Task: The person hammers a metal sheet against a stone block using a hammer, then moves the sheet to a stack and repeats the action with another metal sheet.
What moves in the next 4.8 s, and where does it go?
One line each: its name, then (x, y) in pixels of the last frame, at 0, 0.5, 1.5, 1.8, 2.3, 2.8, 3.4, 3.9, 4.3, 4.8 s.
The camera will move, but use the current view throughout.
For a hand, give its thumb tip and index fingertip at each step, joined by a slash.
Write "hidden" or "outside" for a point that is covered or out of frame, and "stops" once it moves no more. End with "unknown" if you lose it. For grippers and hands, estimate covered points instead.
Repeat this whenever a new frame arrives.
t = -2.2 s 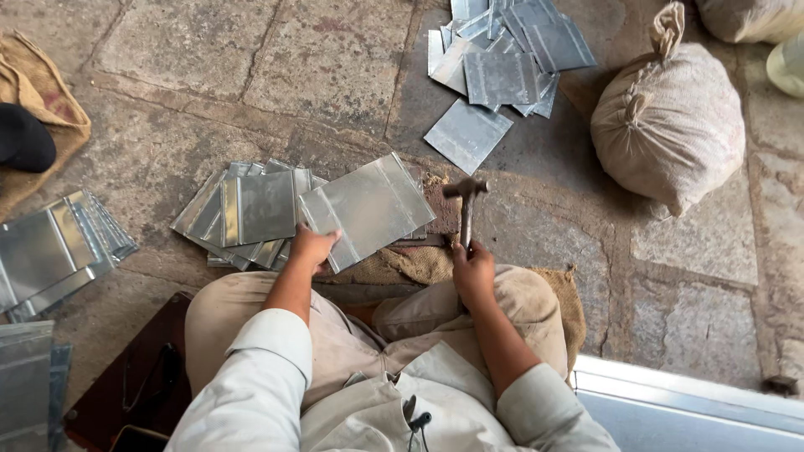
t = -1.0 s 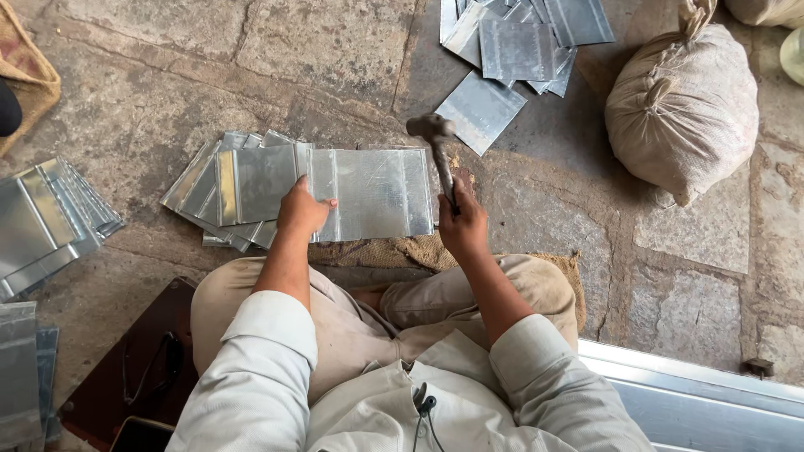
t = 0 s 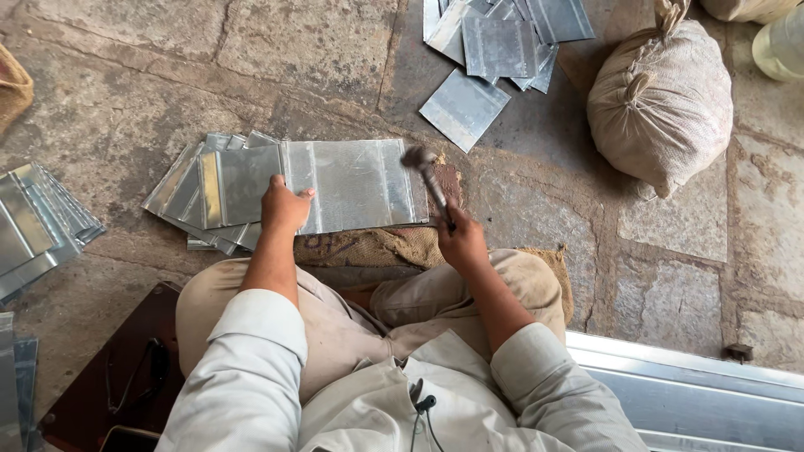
ball-peen hammer: (435, 188) (416, 204) (455, 215) (453, 219) (465, 219) (465, 214) (462, 214) (450, 217) (449, 212) (453, 209)
ridged metal sheet: (350, 185) (348, 181) (516, 14) (521, 45) stops
ridged metal sheet: (247, 185) (247, 185) (247, 185) (247, 185) (256, 180) (254, 174) (234, 154) (316, 140) (347, 183) (350, 181)
left hand: (311, 191)/(282, 182) (312, 187)/(283, 179) (425, 65)/(422, 61) (302, 139)/(296, 144) (242, 175)/(229, 191) (309, 190)/(300, 172) (278, 162)/(254, 144) (255, 183)/(257, 169) (300, 204)/(290, 210) (313, 182)/(293, 189)
right hand: (438, 217)/(442, 197) (428, 232)/(433, 218) (448, 232)/(448, 237) (444, 234)/(448, 240) (448, 236)/(458, 241) (449, 231)/(460, 237) (443, 232)/(453, 238) (434, 230)/(444, 233) (440, 225)/(440, 224) (444, 219)/(445, 223)

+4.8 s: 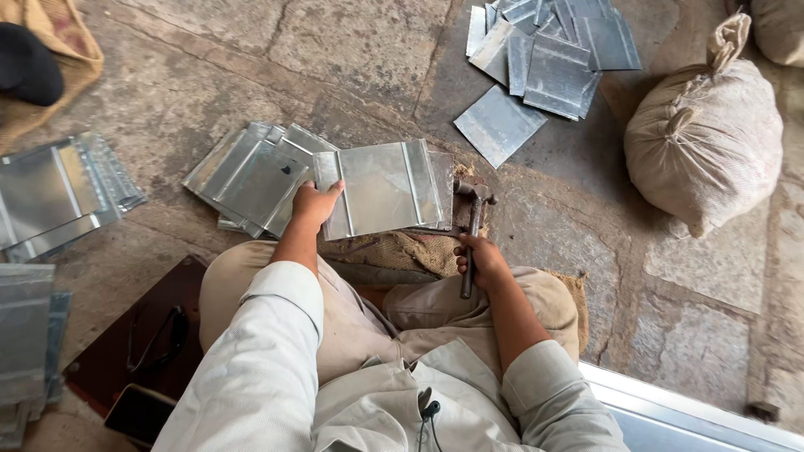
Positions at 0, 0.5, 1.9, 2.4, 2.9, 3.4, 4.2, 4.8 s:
ball-peen hammer: (474, 227) (525, 183) (496, 180) (443, 212) (459, 218) (637, 272) (484, 227) (563, 269)
ridged metal sheet: (377, 188) (361, 168) (361, 164) (358, 166) (362, 166) stops
left hand: (341, 185)/(321, 190) (340, 161)/(307, 165) (333, 161)/(301, 162) (330, 161)/(298, 164) (334, 164)/(304, 167) (334, 165)/(304, 169) stops
right hand: (464, 236)/(464, 241) (503, 210)/(505, 212) (487, 216)/(482, 228) (448, 234)/(448, 253) (449, 241)/(438, 245) (566, 266)/(537, 237) (461, 231)/(453, 233) (519, 268)/(495, 242)

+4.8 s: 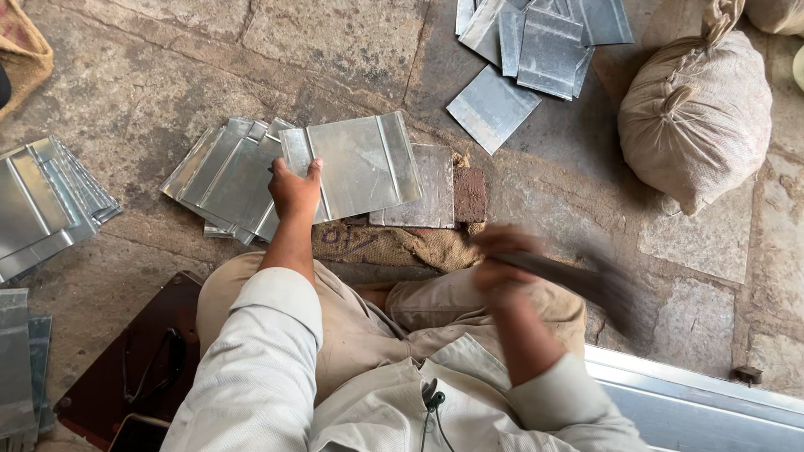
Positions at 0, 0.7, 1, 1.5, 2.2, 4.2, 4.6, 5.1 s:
ball-peen hammer: (572, 279) (522, 244) (453, 186) (419, 216) (420, 210) (445, 214) (634, 195) (435, 191)
ridged metal sheet: (352, 167) (352, 167) (354, 171) (353, 172) (356, 174) (359, 181) stops
right hand: (526, 279)/(499, 250) (471, 233)/(466, 229) (460, 220)/(458, 232) (428, 237)/(435, 245) (427, 240)/(438, 253) (449, 249)/(448, 242) (550, 246)/(532, 235) (448, 231)/(446, 243)

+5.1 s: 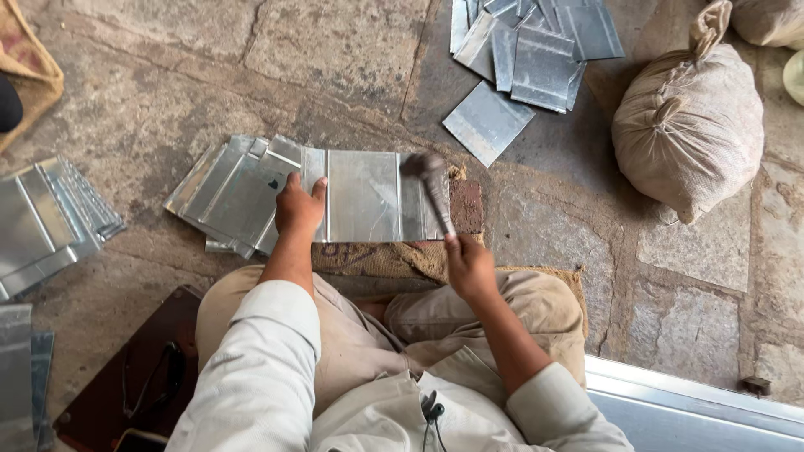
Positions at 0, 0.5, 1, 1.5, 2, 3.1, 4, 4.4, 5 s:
ball-peen hammer: (437, 201) (466, 228) (671, 272) (452, 178) (423, 215) (693, 274) (437, 214) (686, 213) (504, 162)
right hand: (451, 240)/(449, 252) (462, 256)/(460, 252) (586, 274)/(557, 241) (470, 220)/(465, 232) (442, 238)/(439, 249) (618, 280)/(579, 247) (444, 235)/(445, 244) (586, 253)/(563, 239) (496, 207)/(486, 219)

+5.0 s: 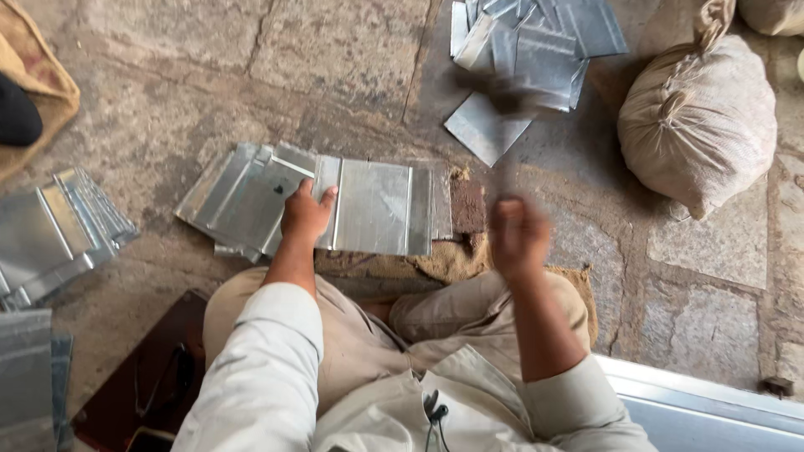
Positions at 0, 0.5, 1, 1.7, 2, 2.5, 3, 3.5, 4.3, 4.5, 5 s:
ball-peen hammer: (506, 157) (440, 194) (593, 272) (607, 272) (447, 164) (469, 196) (470, 178) (437, 192) (455, 194) (432, 213) (433, 214)
ridged metal sheet: (372, 206) (374, 209) (376, 209) (376, 209) (371, 205) (372, 206) (374, 208) (373, 208) (370, 196) (369, 197) (365, 189)
left hand: (336, 191)/(312, 183) (336, 192)/(312, 184) (337, 192)/(315, 186) (337, 191)/(313, 183) (333, 190)/(310, 181) (335, 190)/(312, 183) (336, 192)/(313, 185) (332, 189)/(310, 188) (325, 183)/(309, 190) (324, 183)/(309, 191) (319, 178)/(306, 187)
right hand: (500, 201)/(492, 215) (450, 229)/(457, 241) (540, 261)/(512, 236) (513, 236)/(502, 226) (458, 206)/(461, 218) (459, 219)/(458, 218) (471, 215)/(469, 222) (452, 223)/(456, 231) (473, 239)/(469, 241) (454, 245)/(454, 245) (457, 245)/(460, 243)

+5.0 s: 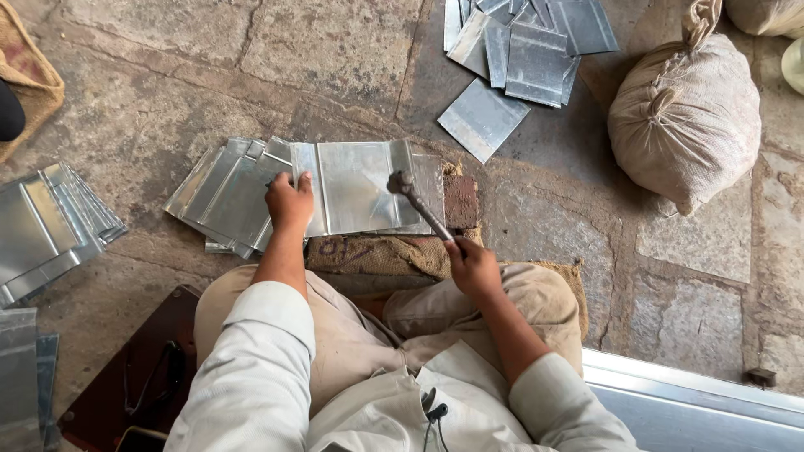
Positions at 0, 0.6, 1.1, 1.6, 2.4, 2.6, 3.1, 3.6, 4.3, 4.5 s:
ball-peen hammer: (425, 213) (431, 223) (452, 221) (568, 186) (452, 179) (447, 173) (460, 161) (460, 173) (435, 200) (461, 188)
left hand: (308, 175)/(295, 184) (302, 172)/(290, 183) (311, 174)/(292, 173) (308, 175)/(303, 145) stops
right hand: (448, 245)/(451, 243) (455, 259)/(455, 256) (466, 259)/(461, 271) (530, 222)/(525, 216) (444, 195)/(445, 184) (450, 196)/(458, 181) (459, 194)/(471, 171) (458, 199)/(469, 176) (441, 218)/(445, 204) (456, 212)/(465, 193)

